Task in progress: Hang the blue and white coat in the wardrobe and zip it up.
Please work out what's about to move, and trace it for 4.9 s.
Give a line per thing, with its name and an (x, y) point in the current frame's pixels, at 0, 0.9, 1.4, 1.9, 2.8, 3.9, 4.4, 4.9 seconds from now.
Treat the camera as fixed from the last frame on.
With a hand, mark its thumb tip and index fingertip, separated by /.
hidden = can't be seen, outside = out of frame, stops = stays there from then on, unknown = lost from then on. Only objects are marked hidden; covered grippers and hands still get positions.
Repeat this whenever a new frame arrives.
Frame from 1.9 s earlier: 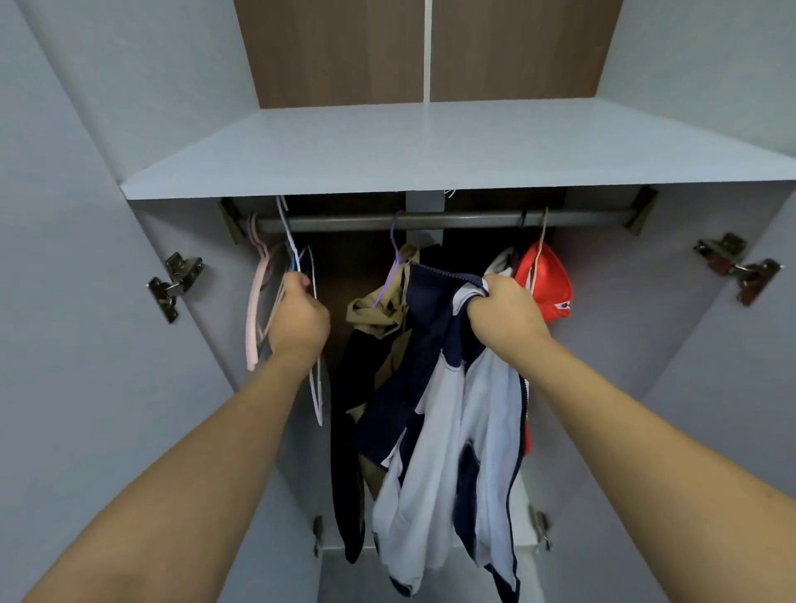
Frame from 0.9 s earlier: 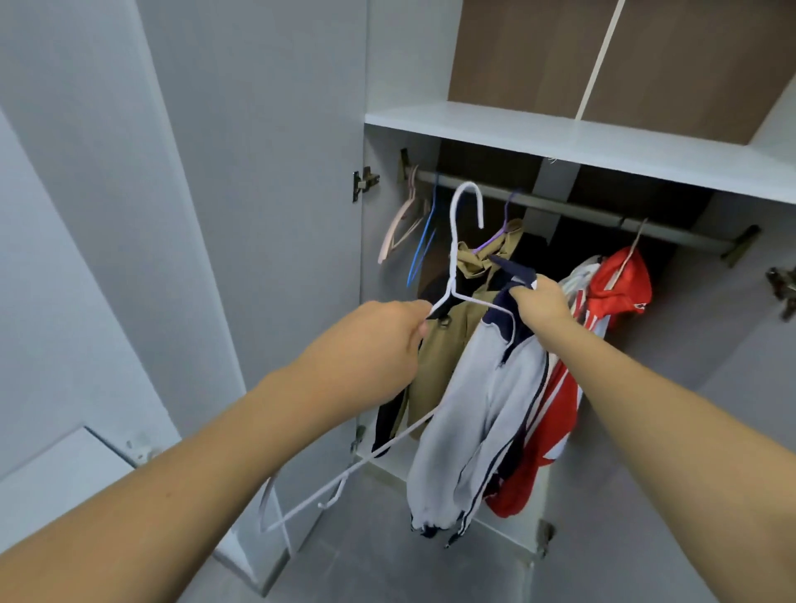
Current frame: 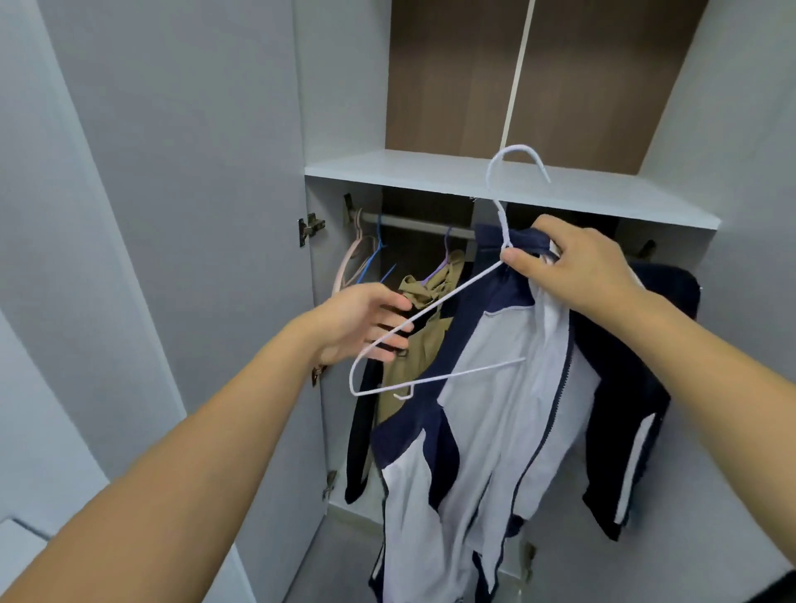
navy blue and white zip-up coat: (510, 398) (540, 409) (489, 387) (452, 393) (501, 425) (559, 360) (547, 378) (534, 382)
white wire clothes hanger: (488, 311) (543, 324) (499, 301) (499, 284) (539, 313) (577, 291) stops
left hand: (397, 300)/(411, 309) (434, 345)/(444, 346) (389, 271)/(398, 282) (437, 321)/(463, 304) (510, 346)/(520, 349) (570, 310)/(569, 317) (565, 328)/(558, 328) (548, 326)/(546, 320)
right hand: (504, 248)/(532, 258) (572, 264)/(612, 272) (521, 254)/(556, 265) (516, 263)/(537, 288) (560, 314)/(566, 333) (600, 306)/(589, 312) (563, 336)/(571, 338) (565, 350)/(571, 352)

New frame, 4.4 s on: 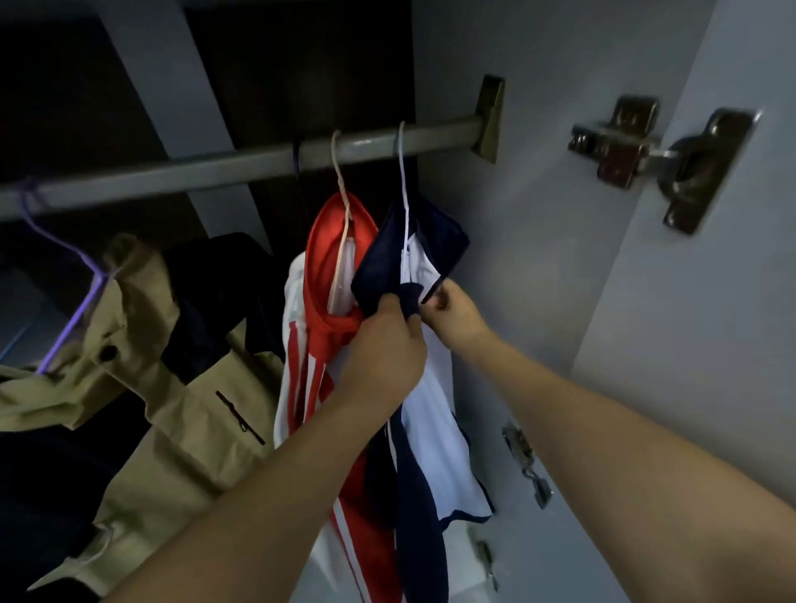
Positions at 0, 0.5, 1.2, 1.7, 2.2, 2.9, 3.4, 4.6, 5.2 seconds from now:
navy blue and white zip-up coat: (423, 410) (405, 410) (409, 435) (400, 432) (403, 435) (397, 472) (405, 493) stops
left hand: (414, 311)/(403, 316) (384, 317)/(375, 308) (422, 432)/(414, 392) (419, 521)/(414, 490) (418, 551)/(427, 537) (436, 536)/(431, 538) (439, 548)/(434, 554) (450, 538)/(447, 538) (446, 532)/(437, 528)
right hand: (416, 309)/(429, 307) (428, 326)/(438, 329) (451, 409)/(442, 409) (457, 470)/(449, 457) (458, 482)/(452, 486) (453, 523)/(453, 527) (451, 549)/(457, 550) (451, 542)/(463, 551) (449, 536)/(462, 551)

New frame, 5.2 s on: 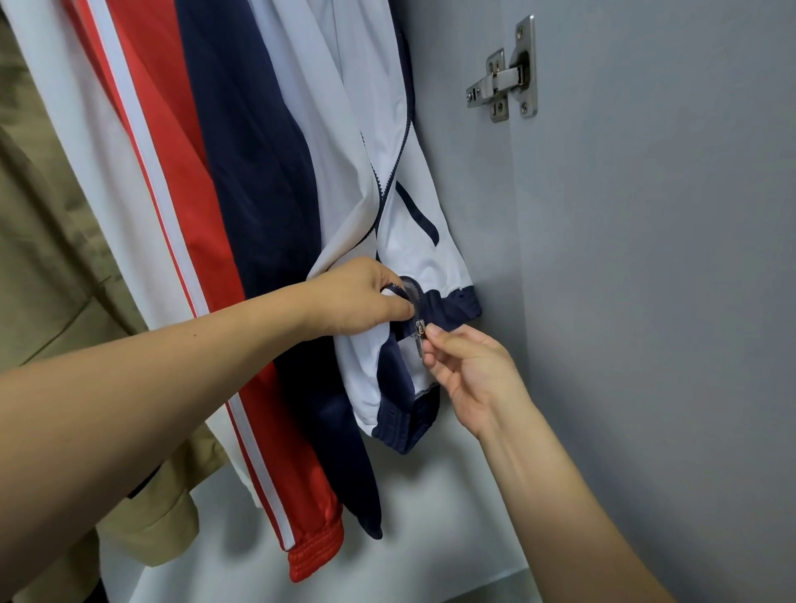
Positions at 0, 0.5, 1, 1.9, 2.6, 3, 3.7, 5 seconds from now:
navy blue and white zip-up coat: (333, 211) (331, 209) (328, 203) (326, 213) (329, 206) (330, 197) (348, 156) (345, 109)
left hand: (412, 310)/(401, 319) (412, 306)/(407, 317) (407, 301)/(405, 284) (412, 321)/(410, 321) (422, 298)/(412, 311) (409, 275)/(393, 282) (394, 123)/(391, 129) outside
right hand: (421, 331)/(442, 342) (425, 325)/(442, 334) (427, 319)/(451, 326) (445, 316)/(441, 324) (428, 327)/(437, 332) (444, 361)/(466, 343) (408, 193)/(427, 197) (368, 11)/(362, 21)

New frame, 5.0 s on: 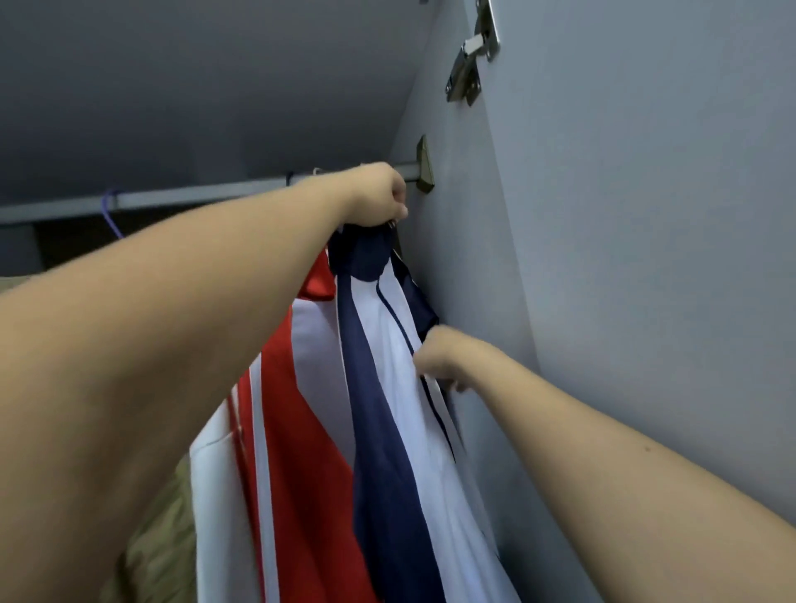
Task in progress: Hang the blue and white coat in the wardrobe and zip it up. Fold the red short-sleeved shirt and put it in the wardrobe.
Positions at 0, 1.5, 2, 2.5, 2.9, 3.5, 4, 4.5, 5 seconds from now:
navy blue and white zip-up coat: (404, 423) (439, 419) (446, 477) (432, 452) (446, 489) (446, 489) (446, 489) hidden hidden
left hand: (401, 211)/(394, 215) (375, 219)/(371, 215) (346, 159)/(345, 174) (311, 43)/(311, 67) outside unknown
right hand: (430, 366)/(427, 377) (371, 250)/(397, 250) (386, 163)/(387, 173) (432, 34)/(437, 69) outside unknown

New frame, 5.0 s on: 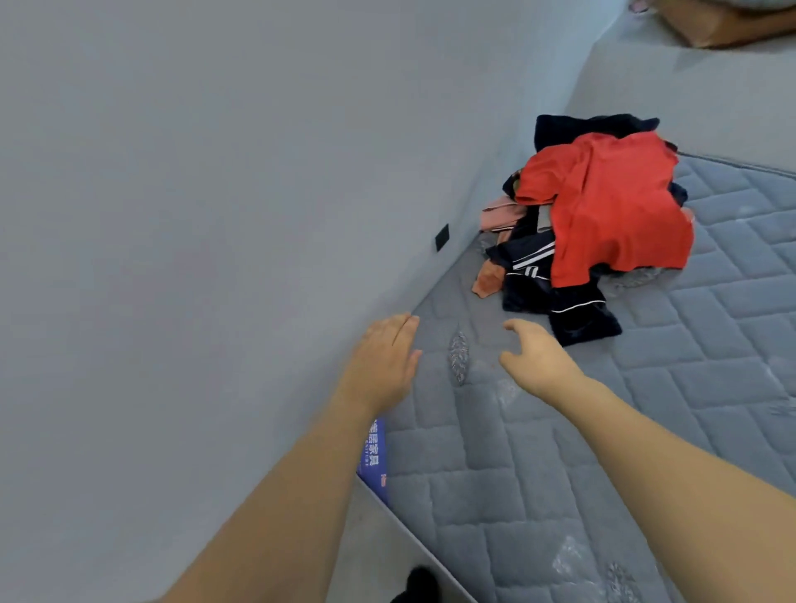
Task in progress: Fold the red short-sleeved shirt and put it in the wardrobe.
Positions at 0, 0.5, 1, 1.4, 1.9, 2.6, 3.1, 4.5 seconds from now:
red short-sleeved polo shirt: (612, 203) (612, 203) (586, 211) (576, 216) (558, 238) (497, 367) (490, 375) (670, 486)
left hand: (415, 348)/(409, 316) (524, 271)/(528, 266) (556, 254)/(557, 256) (532, 256)/(532, 252) (489, 302)/(491, 305) (410, 420)/(409, 422) (466, 369)/(461, 366) (651, 529)/(647, 509)
right hand: (506, 353)/(507, 323) (580, 284)/(588, 262) (601, 285)/(614, 254) (585, 248)/(597, 224) (557, 296)/(553, 297) (475, 448)/(481, 454) (498, 341)/(503, 310) (769, 496)/(768, 502)

